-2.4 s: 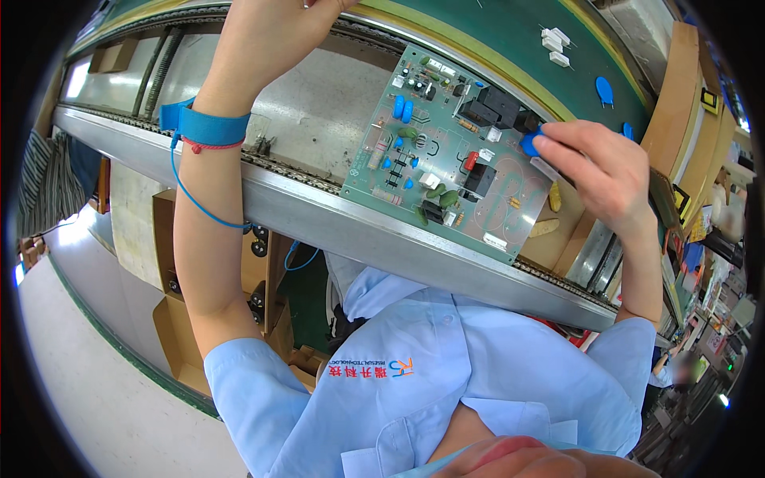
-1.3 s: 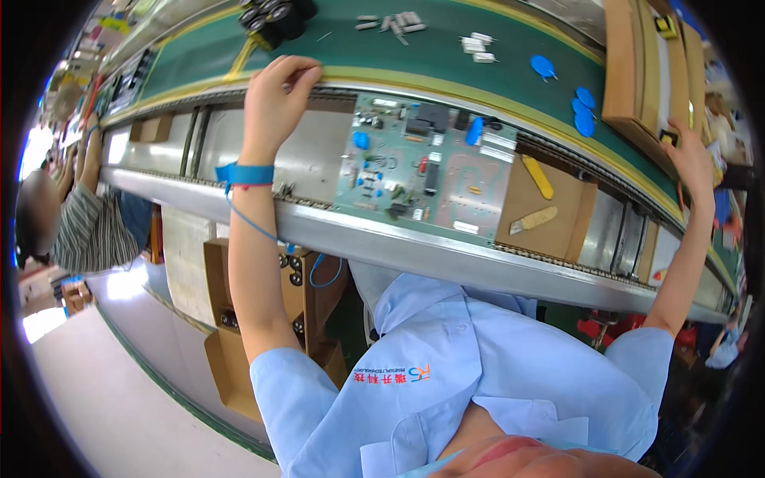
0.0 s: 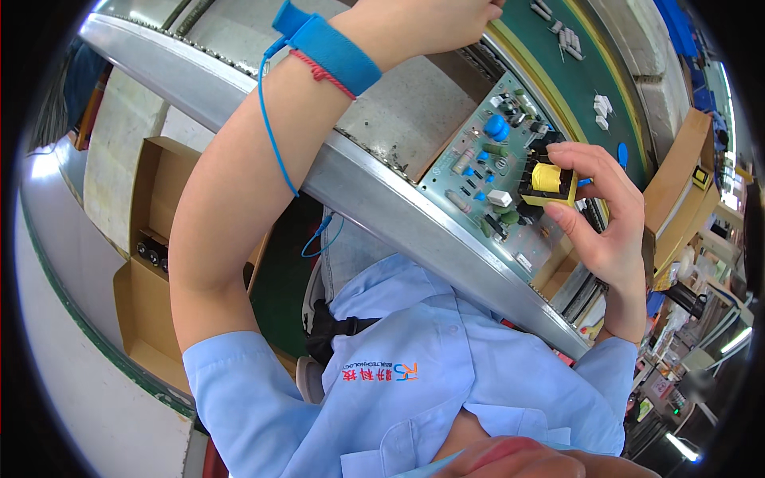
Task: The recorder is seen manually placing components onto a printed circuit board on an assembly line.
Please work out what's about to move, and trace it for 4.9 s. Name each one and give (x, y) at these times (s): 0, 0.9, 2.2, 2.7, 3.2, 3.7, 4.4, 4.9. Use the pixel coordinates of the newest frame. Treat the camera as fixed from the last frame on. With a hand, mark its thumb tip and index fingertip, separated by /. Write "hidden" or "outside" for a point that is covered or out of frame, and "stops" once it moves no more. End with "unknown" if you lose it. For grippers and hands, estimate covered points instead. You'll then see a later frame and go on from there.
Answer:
yellow and black transformer: (549, 183) (534, 182) (534, 185) (532, 185) (537, 192) (529, 195) (541, 192) (541, 192)
left hand: (489, 11)/(479, 8) (488, 11)/(478, 8) (485, 7)/(474, 3) (487, 8)/(474, 3) (495, 13)/(487, 4) (489, 6)/outside (186, 243)/(173, 237) (264, 195)/(238, 172)
right hand: (553, 207)/(555, 158) (541, 207)/(540, 159) (537, 204)/(538, 163) (534, 205)/(531, 164) (545, 217)/(536, 172) (529, 212)/(529, 173) (601, 217)/(603, 188) (604, 257)/(614, 234)

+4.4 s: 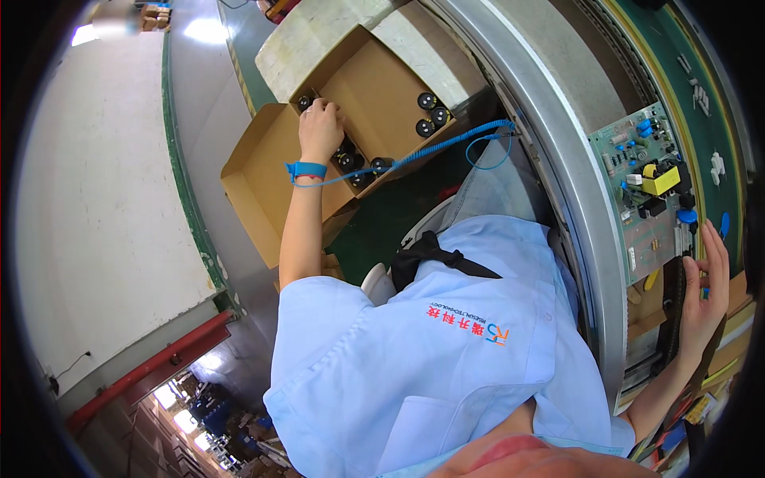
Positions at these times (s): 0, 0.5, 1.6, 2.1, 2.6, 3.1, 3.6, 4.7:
large black cylindrical capacitor: hidden hidden outside hidden (675, 240) (671, 233) stops
large black cylindrical capacitor: hidden hidden hidden hidden hidden hidden (580, 241) (672, 267)
large black cylindrical capacitor: hidden hidden hidden hidden hidden (386, 92) (599, 254) (599, 300)
large black cylindrical capacitor: hidden hidden hidden hidden hidden hidden (570, 289) (577, 328)
large black cylindrical capacitor: hidden hidden hidden hidden hidden hidden (534, 304) (548, 330)
left hand: (345, 119)/(337, 109) (436, 119)/(422, 93) (394, 159)/(388, 134) (393, 142)/(392, 120) (410, 124)/(403, 103) (401, 102)/(388, 75) (566, 266)/(588, 214) (607, 299)/(610, 284)
right hand: (694, 260)/(703, 227) (679, 322)/(696, 300) unknown

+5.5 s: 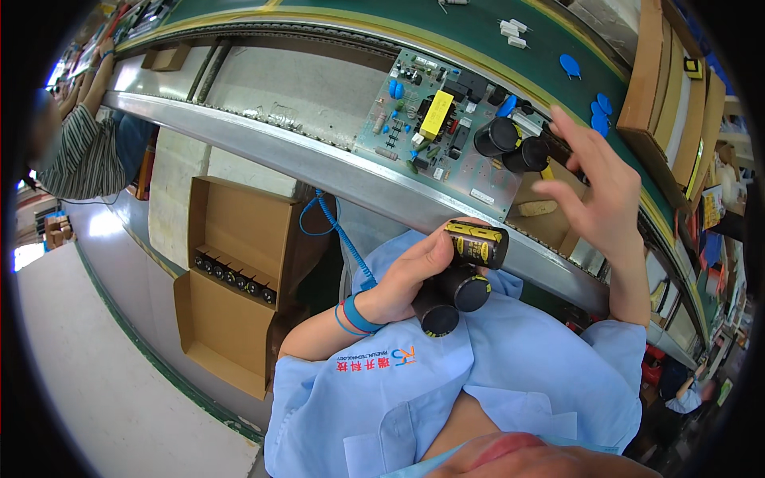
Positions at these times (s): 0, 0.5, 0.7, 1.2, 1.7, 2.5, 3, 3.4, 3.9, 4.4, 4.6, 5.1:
green printed circuit board: (442, 131) (442, 131) (442, 131) (442, 131) (442, 131) (442, 131) (442, 131) (442, 131) (442, 131) (458, 131) (465, 129) (482, 135)
large black cylindrical capacitor: (477, 244) (497, 224) (510, 170) (491, 170) (488, 169) stops
large black cylindrical capacitor: (465, 288) (477, 280) (480, 277) (482, 271) (487, 264) (498, 266) (523, 194) (519, 186) (508, 180) stops
large black cylindrical capacitor: (435, 313) (455, 310) (455, 310) (452, 307) (454, 297) (462, 301) (431, 263) (203, 228) (236, 250) hidden hidden hidden
left hand: (445, 236)/(484, 223) (471, 260)/(478, 205) (474, 269)/(491, 228) (459, 245)/(484, 258) (459, 243)/(483, 243) (457, 234)/(492, 234) (442, 291)/(453, 223) (212, 224)/(190, 212) (243, 249)/(223, 240) (205, 144)/(187, 129) (252, 82)/(243, 61) (285, 73)/(277, 55)
right hand: (534, 192)/(546, 117) (505, 244)/(499, 209) (524, 201)/(508, 186) (512, 194)/(502, 168) unknown

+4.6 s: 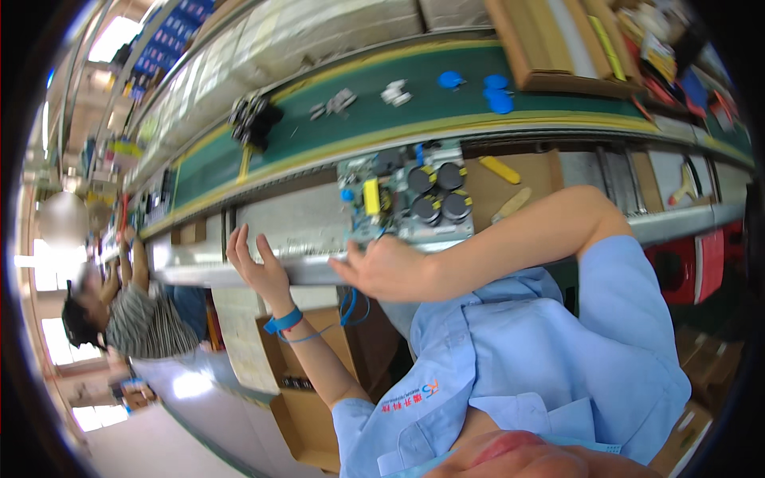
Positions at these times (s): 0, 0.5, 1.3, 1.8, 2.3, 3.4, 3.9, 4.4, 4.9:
green printed circuit board: (404, 191) (412, 182) (660, 165) (692, 163) (708, 158) (721, 167) stops
left hand: (259, 238)/(245, 227) (280, 220)/(268, 209) (286, 223)/(278, 214) (288, 223)/(282, 215) (299, 226)/(292, 218) (347, 109)/(343, 104) (301, 118)/(304, 100) (295, 116)/(285, 113) (292, 122)/(283, 110)
right hand: (365, 275)/(332, 258) (362, 269)/(351, 249) (606, 192)/(605, 193) (660, 170)/(660, 173) (693, 163)/(694, 165) (454, 93)/(445, 83) (434, 97)/(424, 92) (423, 80)/(420, 77) (416, 85)/(415, 83)

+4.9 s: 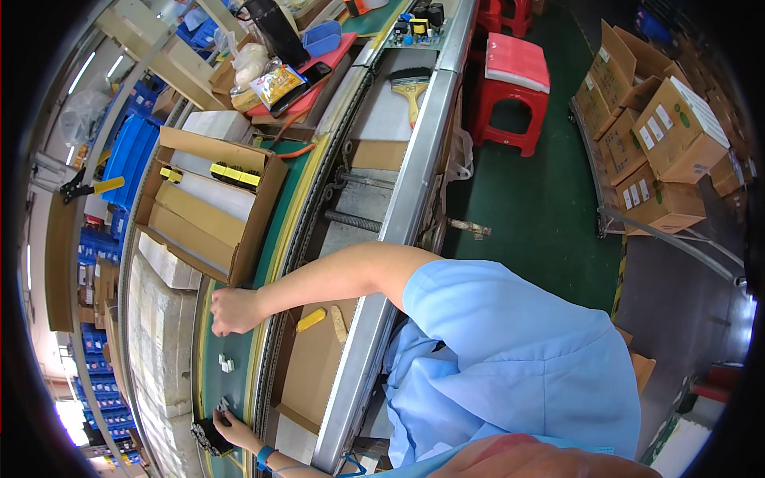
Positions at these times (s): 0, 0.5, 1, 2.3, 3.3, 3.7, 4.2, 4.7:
left hand: (224, 412)/(213, 410) (223, 412)/(214, 414) (236, 414)/(229, 414) (229, 402)/(223, 401) stops
right hand: (229, 335)/(228, 334) (227, 332)/(226, 328) (239, 330)/(229, 332) (229, 304)/(220, 311) (234, 303)/(221, 308) stops

